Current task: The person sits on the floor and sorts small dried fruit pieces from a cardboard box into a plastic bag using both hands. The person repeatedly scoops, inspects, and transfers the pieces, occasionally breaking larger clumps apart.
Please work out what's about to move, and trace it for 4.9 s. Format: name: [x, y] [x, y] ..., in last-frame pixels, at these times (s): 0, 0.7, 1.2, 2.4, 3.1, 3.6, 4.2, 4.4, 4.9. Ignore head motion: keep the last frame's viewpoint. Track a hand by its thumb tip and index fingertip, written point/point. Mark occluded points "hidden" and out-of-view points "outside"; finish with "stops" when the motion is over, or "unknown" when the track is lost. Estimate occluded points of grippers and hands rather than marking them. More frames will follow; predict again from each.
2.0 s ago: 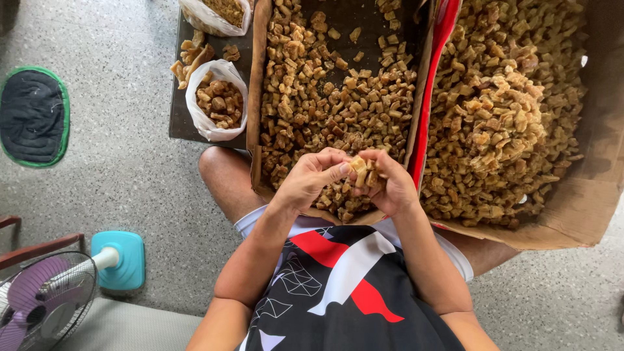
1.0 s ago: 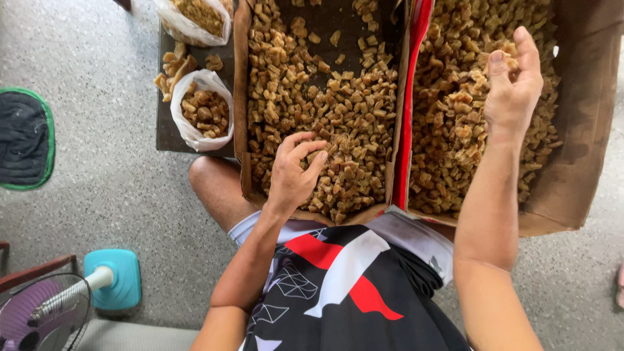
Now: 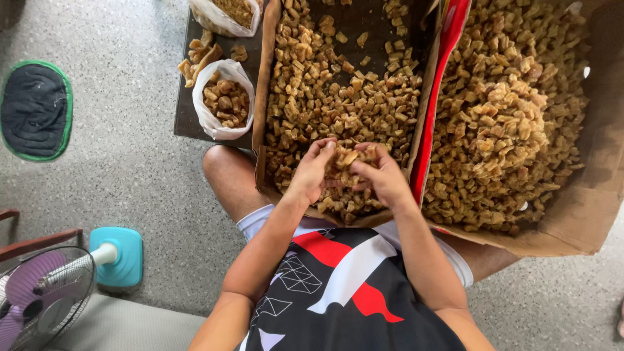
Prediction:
handful of dried fruit pieces: [346, 164] [357, 167] [359, 172] [361, 177] [512, 111] hidden hidden hidden hidden
left hand: [330, 147]/[335, 144] [324, 143]/[345, 145] [330, 146]/[348, 145] [358, 164]/[370, 166] [326, 156]/[322, 144] [337, 186]/[328, 151] [322, 139]/[341, 144] [316, 144]/[335, 141] [309, 139]/[335, 135]
right hand: [357, 165]/[359, 149] [396, 153]/[379, 147] [394, 154]/[374, 150] [369, 157]/[353, 155] [502, 116]/[533, 89] [341, 183]/[364, 141] [389, 147]/[369, 140] [394, 149]/[374, 139] [393, 152]/[372, 149]

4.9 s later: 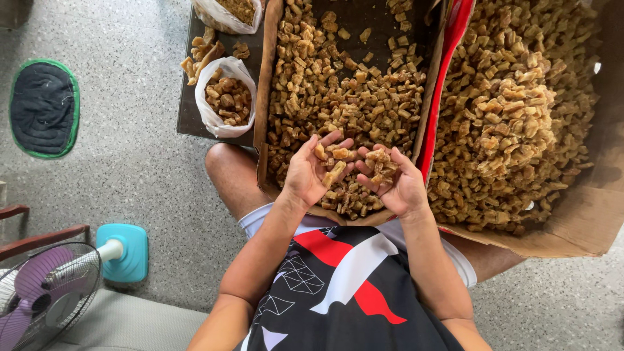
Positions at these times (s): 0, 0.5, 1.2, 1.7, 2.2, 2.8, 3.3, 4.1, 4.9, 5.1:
handful of dried fruit pieces: [356, 165] [355, 167] [370, 181] [501, 118] hidden hidden hidden hidden hidden hidden
loose pile of dried fruit pieces: [340, 107] [340, 107] [340, 107] [340, 107] [340, 107] [330, 90] [323, 88] [316, 89] [298, 81] [296, 76]
left hand: [312, 136]/[338, 132] [316, 146]/[343, 131] [357, 174]/[375, 165] [318, 147]/[322, 134] [341, 193]/[334, 171] [334, 143]/[322, 112] [337, 148]/[330, 116] [335, 149]/[330, 115] [336, 153]/[334, 117] [339, 155]/[337, 120]
right hand: [397, 150]/[375, 146] [393, 152]/[371, 147] [381, 152]/[360, 150] [481, 129]/[502, 103] [352, 195]/[363, 158] [360, 109]/[376, 116] [406, 35]/[421, 28] [395, 89]/[400, 89] [332, 85]/[335, 76] outside

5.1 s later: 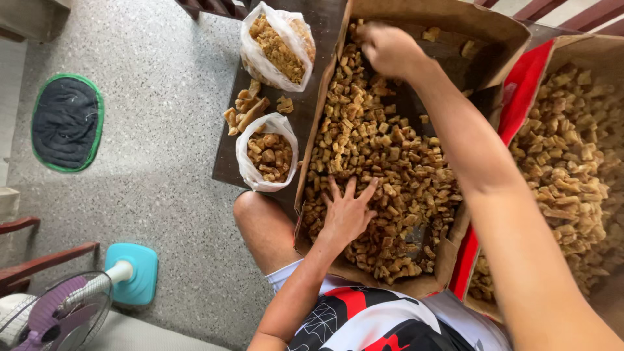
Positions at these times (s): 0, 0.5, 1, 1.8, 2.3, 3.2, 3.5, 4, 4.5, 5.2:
loose pile of dried fruit pieces: [378, 180] [382, 194] [376, 189] [380, 188] [388, 195] [387, 192] [400, 196] stops
large dried fruit clump: hidden hidden [362, 205] [360, 201] [363, 205] [353, 162] [351, 149] [409, 242] [421, 249] [420, 258]
left hand: [375, 213]/[377, 179] [352, 211]/[352, 204] [357, 213]/[355, 193] [360, 212]/[361, 198] [354, 208]/[355, 193] [355, 186]/[353, 167] [352, 158]/[347, 139] [412, 260]/[419, 232] [416, 259]/[426, 236] [409, 255]/[427, 243]
right hand: [363, 43]/[360, 26] [327, 156]/[334, 148] [383, 61]/[393, 39] [418, 55]/[426, 44] [380, 140]/[384, 135] [383, 228]/[382, 197] [392, 250]/[387, 229] [424, 241]/[420, 233] [437, 269]/[436, 243] [459, 244]/[443, 248]

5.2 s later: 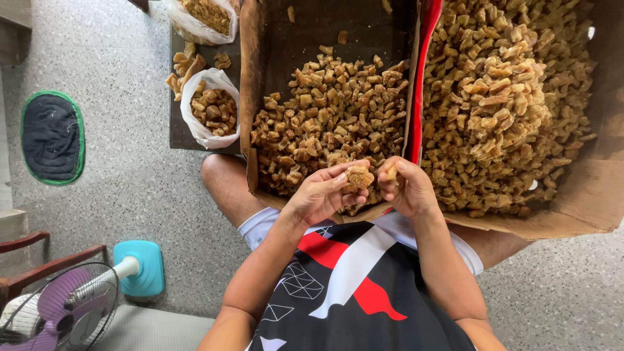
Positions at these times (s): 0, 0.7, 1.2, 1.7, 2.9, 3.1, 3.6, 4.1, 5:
left hand: [344, 176]/[365, 164] [337, 162]/[355, 155] [344, 176]/[340, 164] [356, 185]/[363, 158] [348, 187]/[353, 151] [345, 176]/[354, 158] [350, 181]/[357, 165] [351, 178]/[352, 164] [353, 174]/[356, 168]
right hand: [401, 160]/[388, 169] [362, 184]/[365, 167] [364, 179]/[363, 159] [367, 180]/[368, 162] [364, 178]/[358, 170] [366, 175]/[358, 168] [362, 181]/[360, 171] [365, 174]/[361, 169] [368, 167]/[361, 168]

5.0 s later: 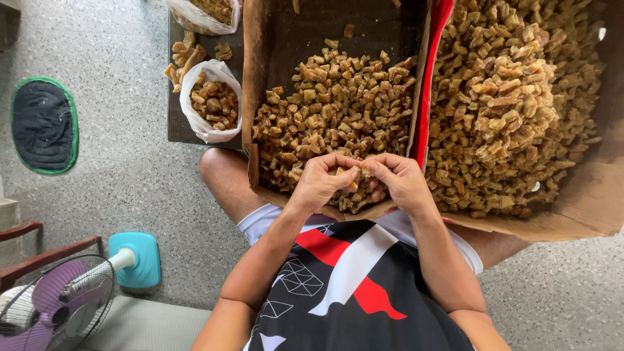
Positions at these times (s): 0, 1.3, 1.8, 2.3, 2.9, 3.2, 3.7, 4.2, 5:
large dried fruit clump: [361, 174] [367, 168] [365, 168] [359, 170] [355, 167] [419, 154] hidden hidden hidden
small dried fruit clump: hidden hidden hidden hidden hidden hidden hidden [334, 151] [358, 167]
left hand: [356, 170]/[359, 164] [357, 176]/[359, 158] [352, 165]/[365, 169] [339, 154]/[354, 141] [304, 156]/[343, 135] [297, 147]/[323, 132] [328, 169]/[326, 144] [315, 152]/[312, 133] [362, 187]/[355, 162]
right hand: [372, 163]/[364, 164] [378, 172]/[375, 159] [382, 170]/[378, 162] [374, 153]/[356, 154] [373, 154]/[353, 149] [417, 151]/[420, 141] [364, 171]/[378, 133] [350, 153]/[346, 139] [373, 148]/[348, 144]

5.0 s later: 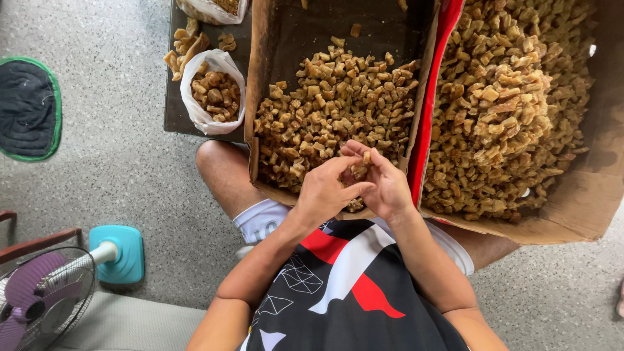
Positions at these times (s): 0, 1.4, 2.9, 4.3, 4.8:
left hand: [366, 186]/[360, 161] [342, 166]/[350, 160] [341, 161]/[349, 159] [331, 152]/[340, 143] [360, 170]/[359, 158]
right hand: [376, 149]/[351, 144] [363, 174]/[358, 162] [366, 164]/[360, 163] [379, 163]/[370, 168] [384, 155]/[376, 154]

